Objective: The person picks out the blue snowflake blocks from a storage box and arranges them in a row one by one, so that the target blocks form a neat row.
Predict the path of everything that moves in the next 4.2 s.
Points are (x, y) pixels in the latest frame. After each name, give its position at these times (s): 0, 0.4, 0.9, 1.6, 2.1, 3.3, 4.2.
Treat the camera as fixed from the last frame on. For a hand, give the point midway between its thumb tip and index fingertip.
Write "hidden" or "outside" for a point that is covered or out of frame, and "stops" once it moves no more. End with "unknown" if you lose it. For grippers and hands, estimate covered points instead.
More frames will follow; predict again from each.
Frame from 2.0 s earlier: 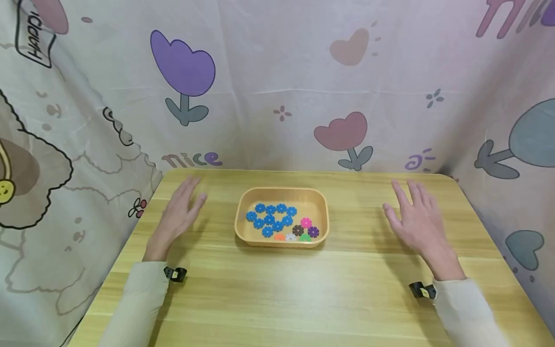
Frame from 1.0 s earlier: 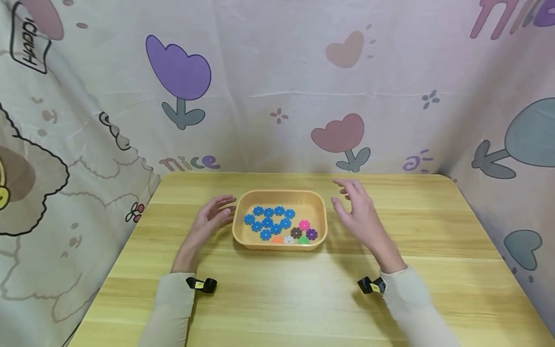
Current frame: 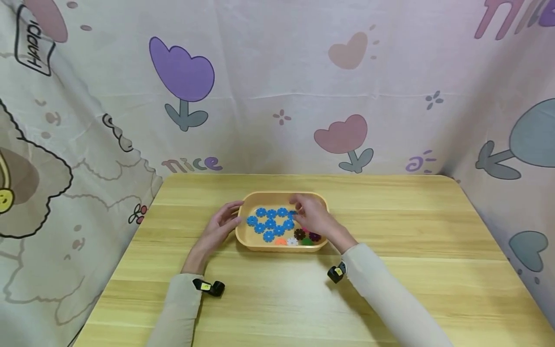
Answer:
blue snowflake block: (292, 215) (293, 215) (291, 216) (291, 209) (303, 203) (340, 203) (338, 213)
right hand: (286, 210) (286, 215) (286, 217) (286, 209) (298, 202) (337, 205) (336, 214)

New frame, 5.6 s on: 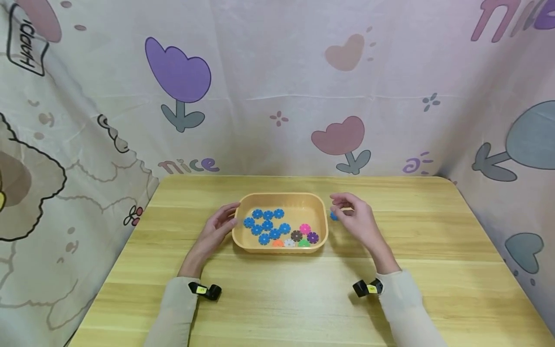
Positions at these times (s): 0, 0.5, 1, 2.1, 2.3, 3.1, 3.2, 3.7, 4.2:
blue snowflake block: (284, 228) (284, 228) (284, 228) (282, 227) (283, 223) (296, 208) (299, 208) (315, 209) (332, 205)
right hand: (328, 204) (306, 211) (282, 218) (276, 230) (276, 224) (289, 210) (292, 211) (309, 212) (328, 207)

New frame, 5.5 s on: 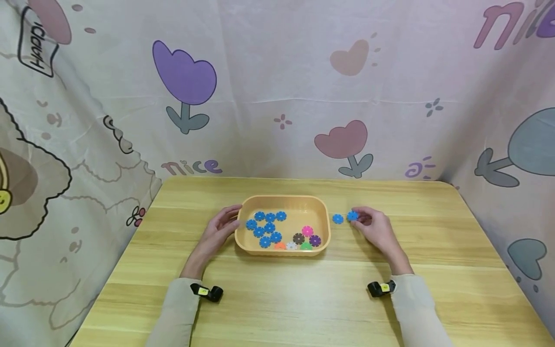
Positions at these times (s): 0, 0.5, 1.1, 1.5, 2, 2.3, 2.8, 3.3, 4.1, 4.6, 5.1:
right hand: (349, 218) (348, 219) (347, 220) (348, 218) (347, 208) (339, 209) (314, 214) (285, 213) (273, 220) (273, 225) (277, 215)

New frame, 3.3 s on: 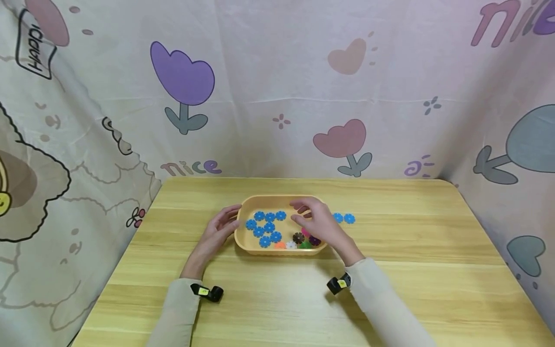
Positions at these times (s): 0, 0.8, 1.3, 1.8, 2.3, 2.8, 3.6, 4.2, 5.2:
blue snowflake block: (280, 216) (280, 219) (279, 221) (285, 215) (291, 209) (302, 211) (318, 214) (342, 211) (362, 218)
right hand: (285, 212) (273, 220) (272, 225) (277, 214) (284, 211) (295, 213) (313, 217) (338, 214) (360, 219)

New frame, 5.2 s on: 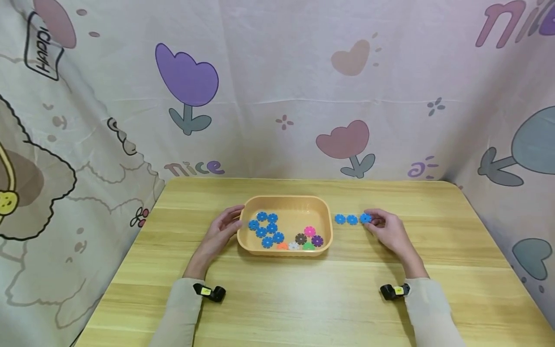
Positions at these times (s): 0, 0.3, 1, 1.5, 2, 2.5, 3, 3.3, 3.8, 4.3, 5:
right hand: (362, 220) (362, 220) (361, 221) (364, 215) (352, 208) (323, 215) (295, 220) (283, 223) (273, 228) (271, 237) (273, 233)

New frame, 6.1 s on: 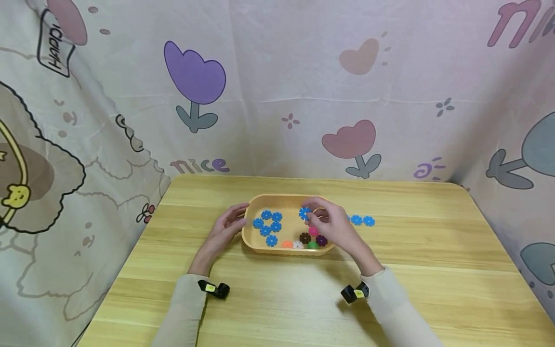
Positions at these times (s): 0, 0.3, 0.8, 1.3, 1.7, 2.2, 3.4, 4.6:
blue snowflake block: (305, 213) (316, 213) (338, 210) (357, 209) (373, 209) (381, 215) (381, 223) hidden
right hand: (299, 213) (309, 214) (334, 214) (353, 212) (369, 211) (378, 216) (379, 223) (351, 213)

